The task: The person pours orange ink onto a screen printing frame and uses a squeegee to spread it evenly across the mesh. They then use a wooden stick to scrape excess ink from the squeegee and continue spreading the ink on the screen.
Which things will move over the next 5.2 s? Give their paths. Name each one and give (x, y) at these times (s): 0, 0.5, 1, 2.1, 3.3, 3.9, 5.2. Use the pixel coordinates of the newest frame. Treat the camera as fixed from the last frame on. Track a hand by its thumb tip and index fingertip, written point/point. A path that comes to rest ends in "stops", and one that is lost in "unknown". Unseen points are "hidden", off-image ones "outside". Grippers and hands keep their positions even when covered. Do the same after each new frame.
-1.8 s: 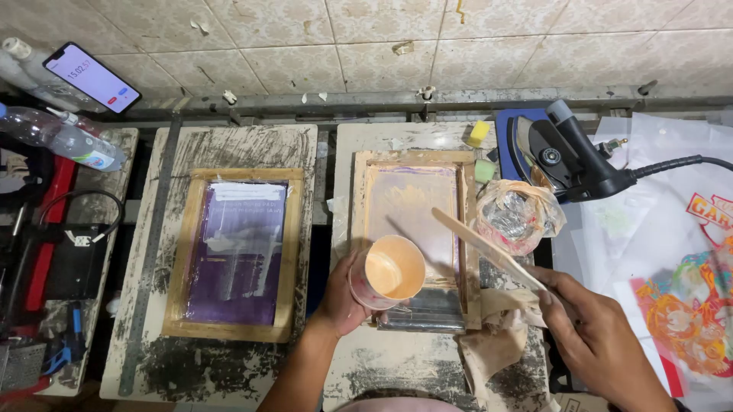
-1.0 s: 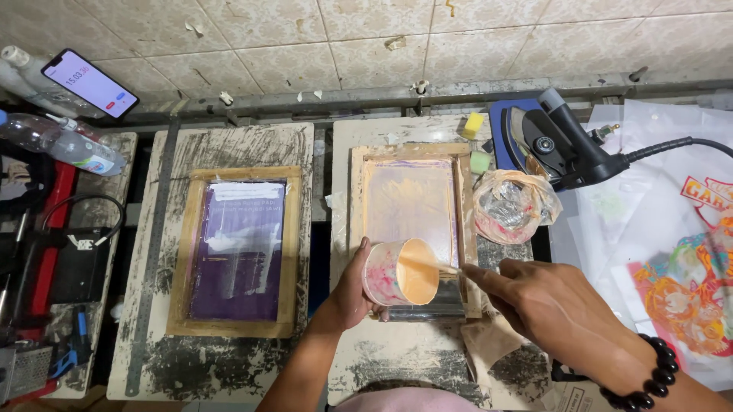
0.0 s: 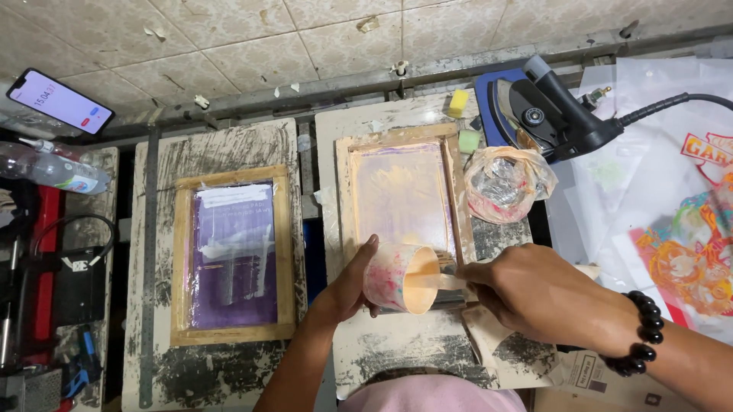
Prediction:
paper cup of orange ink: (401, 278) (401, 282) (404, 278) (404, 264) (347, 260) (345, 260) (425, 253)
wooden stirring stick: (444, 282) (446, 269) (454, 283) (453, 302) (447, 209) (430, 208) (471, 289)
left hand: (374, 238)/(405, 275) (375, 241)/(394, 276) (376, 243)/(400, 241) (366, 253)/(395, 223) (312, 254)/(333, 218) (306, 253)/(331, 217) (394, 234)/(436, 235)
right hand: (474, 292)/(460, 284) (488, 293)/(453, 264) (482, 302)/(458, 270) (468, 310)/(474, 320) (461, 245)/(463, 217) (454, 254)/(441, 231) (515, 327)/(487, 262)

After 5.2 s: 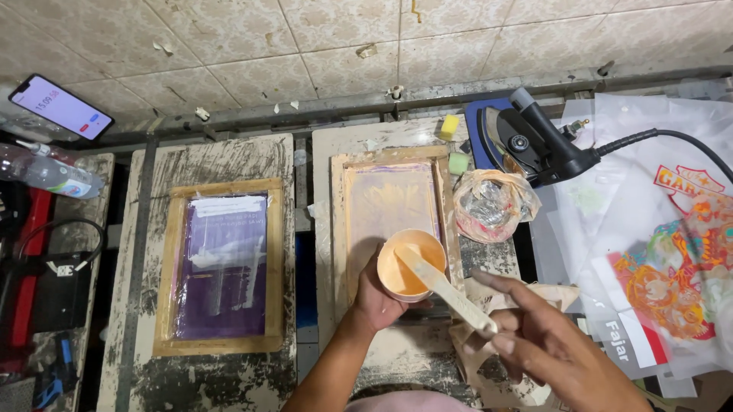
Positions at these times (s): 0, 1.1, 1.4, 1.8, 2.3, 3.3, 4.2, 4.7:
paper cup of orange ink: (411, 267) (491, 197) stops
wooden stirring stick: (444, 290) (508, 219) (512, 226) stops
left hand: (383, 248)/(423, 251) (349, 213)/(417, 194) (345, 212)/(417, 190) (376, 212)/(437, 191) (349, 229)/(380, 191) (438, 336)/(444, 295) (450, 351)/(471, 328) (431, 304)/(432, 324)
right hand: (494, 339)/(469, 276) (467, 217)/(515, 191) (509, 257)/(548, 212) (494, 258)/(515, 211) (387, 324)/(400, 259) (441, 382)/(418, 372) (440, 376)/(458, 379) (435, 362)/(432, 334)

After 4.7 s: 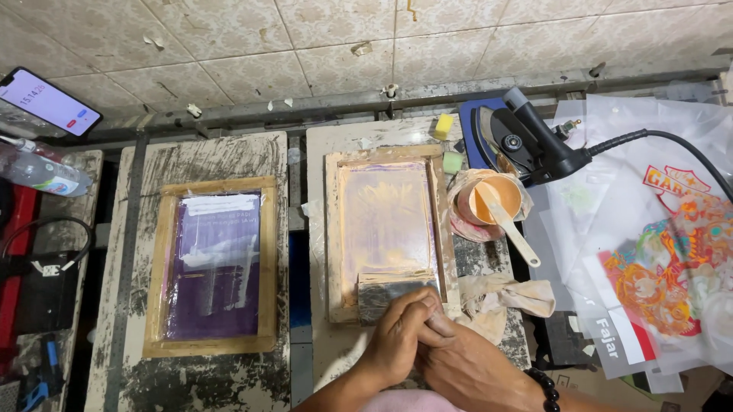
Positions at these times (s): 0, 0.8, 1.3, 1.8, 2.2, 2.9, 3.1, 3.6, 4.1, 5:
stained cream rag: (500, 301) (500, 301) (500, 301) (500, 301) (489, 329) (500, 386) (489, 405) (537, 396) (520, 389) outside
left hand: (430, 302)/(431, 323) (436, 322)/(463, 293) (416, 288)/(416, 298) (361, 242)/(426, 230) (372, 241)/(436, 226) (404, 254)/(443, 236) (452, 267)/(489, 248) (476, 339)/(478, 329) (469, 314)/(483, 286) (417, 273)/(469, 274)
right hand: (433, 360)/(429, 333) (422, 386)/(441, 377) (434, 339)/(424, 335) (481, 315)/(506, 285) (490, 318)/(502, 300) (491, 368)/(501, 348) (457, 341)/(463, 320) (503, 291)/(507, 310) (476, 293)/(479, 263) (476, 295)/(450, 247)

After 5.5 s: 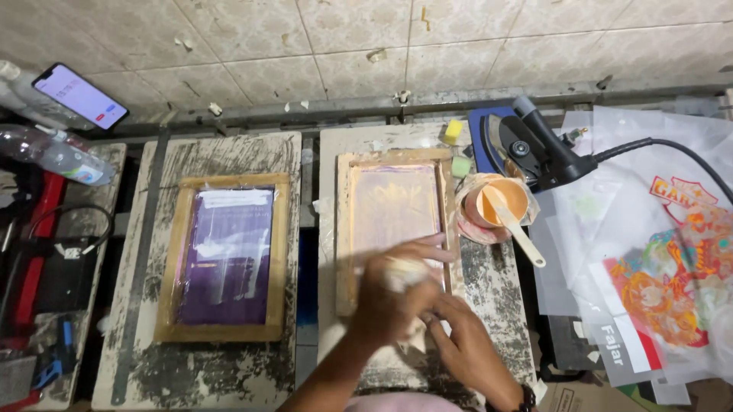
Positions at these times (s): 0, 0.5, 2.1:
stained cream rag: (407, 277) (419, 276) (490, 290)
left hand: (428, 283)/(428, 299) (437, 261)/(433, 270) unknown
right hand: (428, 317)/(415, 304) (415, 330)/(401, 296) (476, 297)/(497, 271)

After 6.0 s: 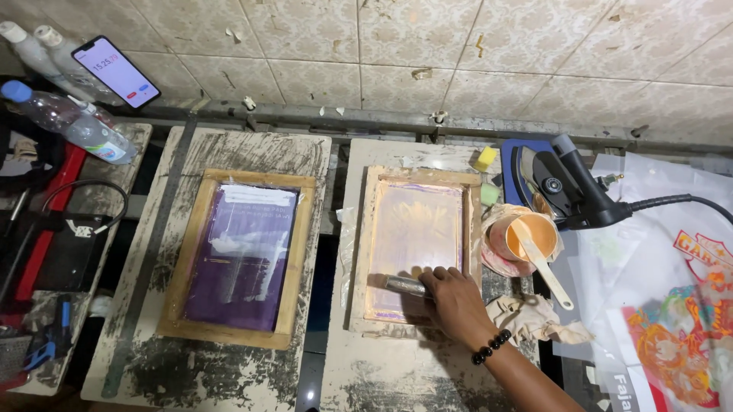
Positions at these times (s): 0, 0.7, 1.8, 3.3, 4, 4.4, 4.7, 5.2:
metal squeegee: (417, 287) (421, 207) (419, 241) (420, 216) (423, 231) (423, 218) (418, 249) (426, 268)
right hand: (429, 302)/(422, 281) (437, 210)/(431, 215) (421, 250)/(419, 244) (426, 218)/(424, 205) (423, 242)/(418, 232) (436, 230)/(433, 223) (426, 258)/(425, 257) (430, 280)/(423, 266)

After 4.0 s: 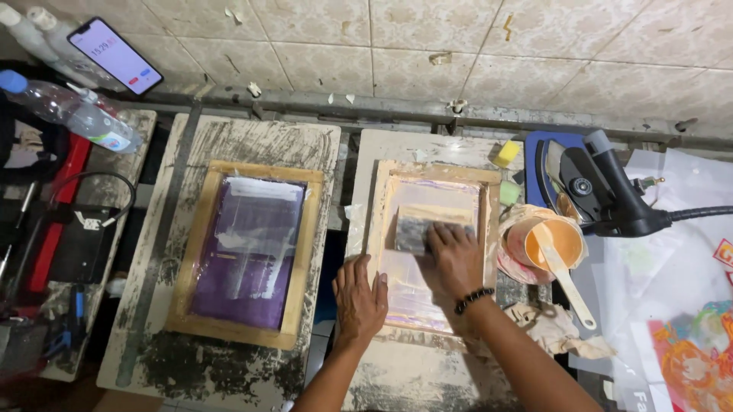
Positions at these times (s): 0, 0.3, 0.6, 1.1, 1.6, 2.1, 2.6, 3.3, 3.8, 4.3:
metal squeegee: (432, 232) (433, 217) (426, 250) (434, 274) (433, 245) (427, 259) (427, 257) (433, 219) (423, 265) (429, 239)
right hand: (432, 245)/(427, 234) (446, 231)/(444, 224) (434, 262)/(434, 261) (436, 287)/(430, 273) (439, 258)/(432, 242) (438, 279)/(431, 260) (436, 277)/(434, 265) (445, 231)/(445, 224) (435, 279)/(434, 271) (430, 253)/(426, 242)

